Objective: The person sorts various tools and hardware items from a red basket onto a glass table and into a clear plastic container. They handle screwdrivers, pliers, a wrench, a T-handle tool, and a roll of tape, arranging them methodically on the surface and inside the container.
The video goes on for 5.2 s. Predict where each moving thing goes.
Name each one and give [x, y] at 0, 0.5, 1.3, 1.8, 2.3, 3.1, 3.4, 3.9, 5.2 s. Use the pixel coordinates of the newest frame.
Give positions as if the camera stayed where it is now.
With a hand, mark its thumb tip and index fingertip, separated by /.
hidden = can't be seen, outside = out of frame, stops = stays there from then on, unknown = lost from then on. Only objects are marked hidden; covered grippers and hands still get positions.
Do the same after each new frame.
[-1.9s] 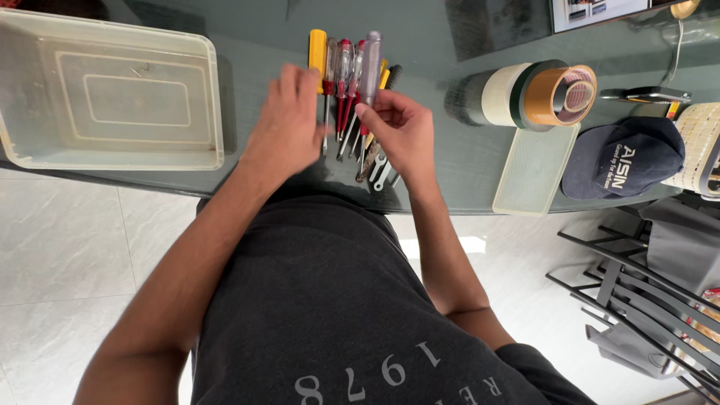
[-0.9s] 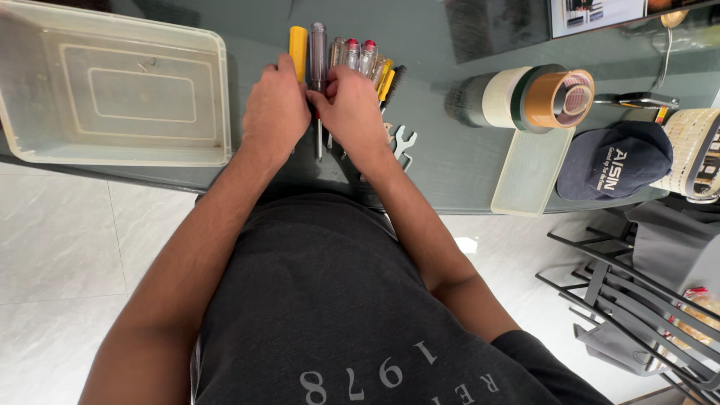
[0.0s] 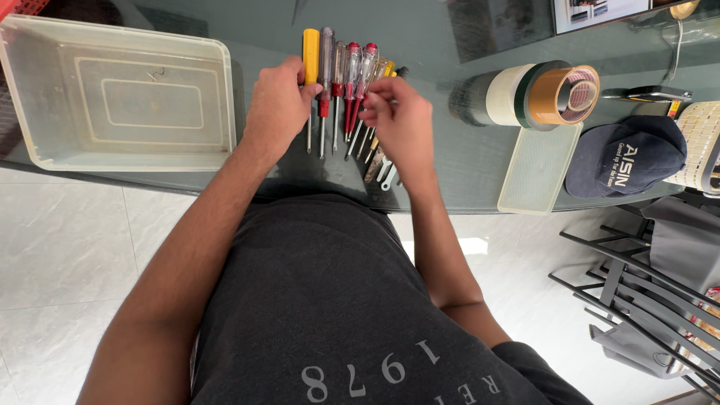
large yellow-handled screwdriver: [311, 81] [239, 124] stops
small black screwdriver: hidden hidden hidden hidden hidden outside [33, 188] [256, 143] hidden
left hand: [319, 86]/[304, 81] [325, 92]/[300, 84] [53, 175]/[25, 161] outside outside [6, 139]/[54, 144] [142, 153]/[165, 154] [277, 128]/[272, 114] [313, 120]/[305, 97]
right hand: [374, 96]/[369, 90] [404, 113]/[397, 106] [145, 141]/[134, 127] outside outside [89, 178]/[79, 175] [178, 195]/[175, 181] [382, 138]/[380, 135] [307, 164]/[338, 143]

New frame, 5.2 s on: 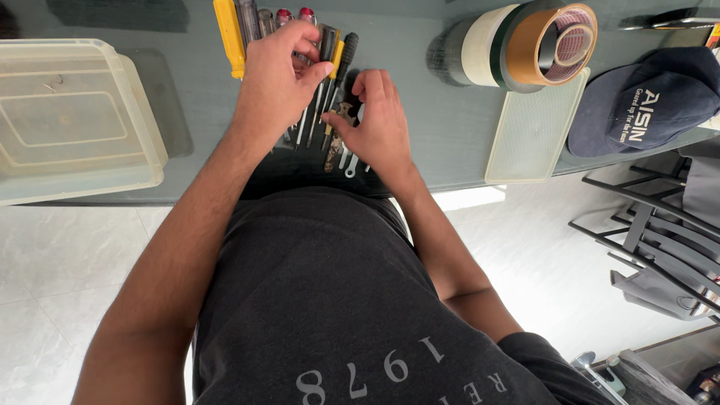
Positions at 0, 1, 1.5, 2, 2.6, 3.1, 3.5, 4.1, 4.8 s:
small black screwdriver: hidden [363, 68] [365, 65] [399, 64] stops
left hand: [329, 64]/[319, 37] [334, 77]/[334, 68] [339, 125]/[328, 122] [320, 121]/[315, 117] [244, 139]/[295, 107] outside outside outside outside
right hand: [325, 117]/[357, 89] [372, 45]/[379, 29] [367, 46]/[380, 33] [399, 40]/[393, 20] [233, 233]/[184, 162] [110, 123]/[65, 70] outside outside outside

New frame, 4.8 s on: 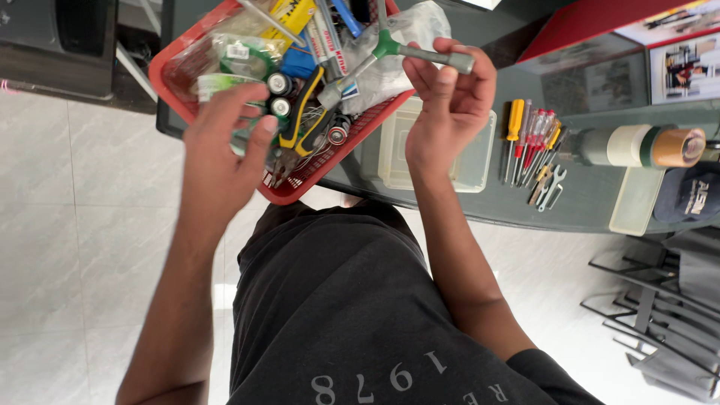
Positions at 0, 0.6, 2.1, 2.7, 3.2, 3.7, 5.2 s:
Y-shaped socket wrench with green center: [386, 45] [478, 135] [585, 123] [580, 123] [567, 123] stops
yellow and black pliers: [302, 127] [302, 127] [302, 127] [302, 127] [302, 127] [302, 127] [433, 165]
left hand: [272, 119]/[261, 88] [431, 180]/[433, 165] [548, 111]/[551, 108] [552, 106]/[557, 106] [510, 145]/[481, 156] [223, 131]/[187, 108] [419, 187]/[448, 145]
right hand: [447, 70]/[458, 49] [514, 153]/[512, 138] [580, 155]/[585, 156] [571, 155]/[583, 154] [524, 144]/[519, 139] [317, 153]/[308, 140] [421, 188]/[455, 140]

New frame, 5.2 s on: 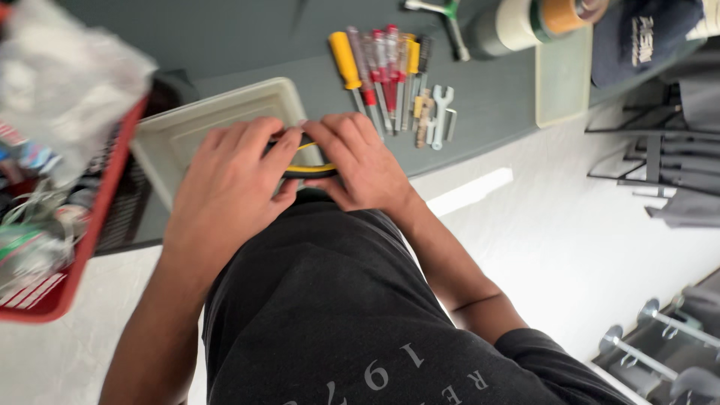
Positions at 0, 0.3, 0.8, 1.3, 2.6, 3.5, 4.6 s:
yellow and black pliers: [295, 160] [410, 129] [457, 119] [460, 118] [486, 115] stops
crinkled plastic bag of white parts with label: [68, 79] hidden hidden hidden [233, 60] [201, 179] [258, 49]
left hand: [293, 189]/[294, 133] [388, 160]/[408, 117] [423, 167]/[435, 137] [432, 172]/[442, 144] [179, 224]/[151, 197] [205, 156]/[153, 139] [263, 207]/[250, 191]
right hand: [306, 184]/[306, 121] [410, 158]/[435, 125] [456, 141]/[482, 132] [453, 135]/[483, 131] [261, 64]/[291, 30] [272, 221]/[283, 217] [275, 35]/[292, 13]

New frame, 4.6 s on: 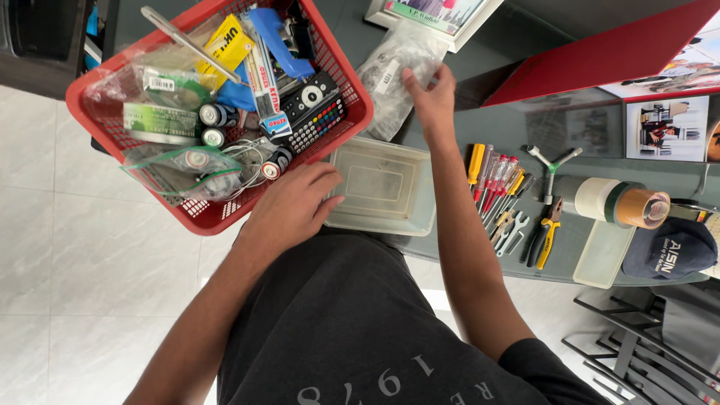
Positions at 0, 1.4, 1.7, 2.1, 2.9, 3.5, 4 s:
crinkled plastic bag of white parts with label: [396, 77] [353, 120] stops
clear rectangular plastic container: [377, 187] [435, 194] [438, 184] [406, 196] stops
long silver metal tweezers: [191, 45] [191, 45] [191, 45] [191, 45] [162, 84] [368, 256] [467, 246]
left hand: [340, 201]/[337, 182] [412, 199]/[407, 159] [390, 198]/[387, 159] [247, 175]/[233, 148] [152, 180]/[144, 159] [325, 219]/[332, 212] [409, 269]/[407, 263]
right hand: [406, 72]/[425, 63] [464, 230]/[465, 224] [459, 215]/[480, 200] [328, 166]/[331, 138] [271, 114]/[265, 119] [386, 245]/[380, 238] [438, 243]/[430, 235]

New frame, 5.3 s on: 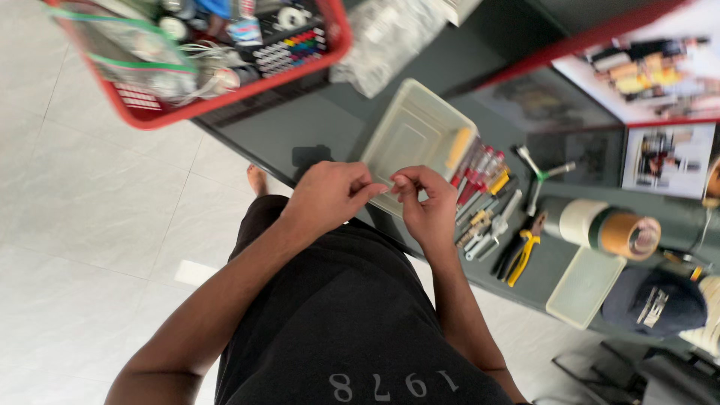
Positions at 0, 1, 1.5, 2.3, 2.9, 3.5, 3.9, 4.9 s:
green-edged zip bag with batteries: [133, 58] [163, 57] [185, 53] [275, 67] [387, 104] [325, 145] [297, 129] [283, 148]
left hand: [382, 191]/[362, 192] [156, 50]/[135, 17] [163, 39]/[162, 38] [226, 20]/[246, 25] [329, 113]/[365, 105] [302, 125]/[316, 112] [292, 125]/[291, 111] [292, 145]/[284, 146]
right hand: [400, 176]/[397, 177] [257, 95]/[252, 69] [275, 93]/[261, 79] [368, 98]/[367, 101] [412, 156]/[405, 159] [337, 159]/[329, 139] [301, 144]/[296, 127] [259, 111]/[227, 95]

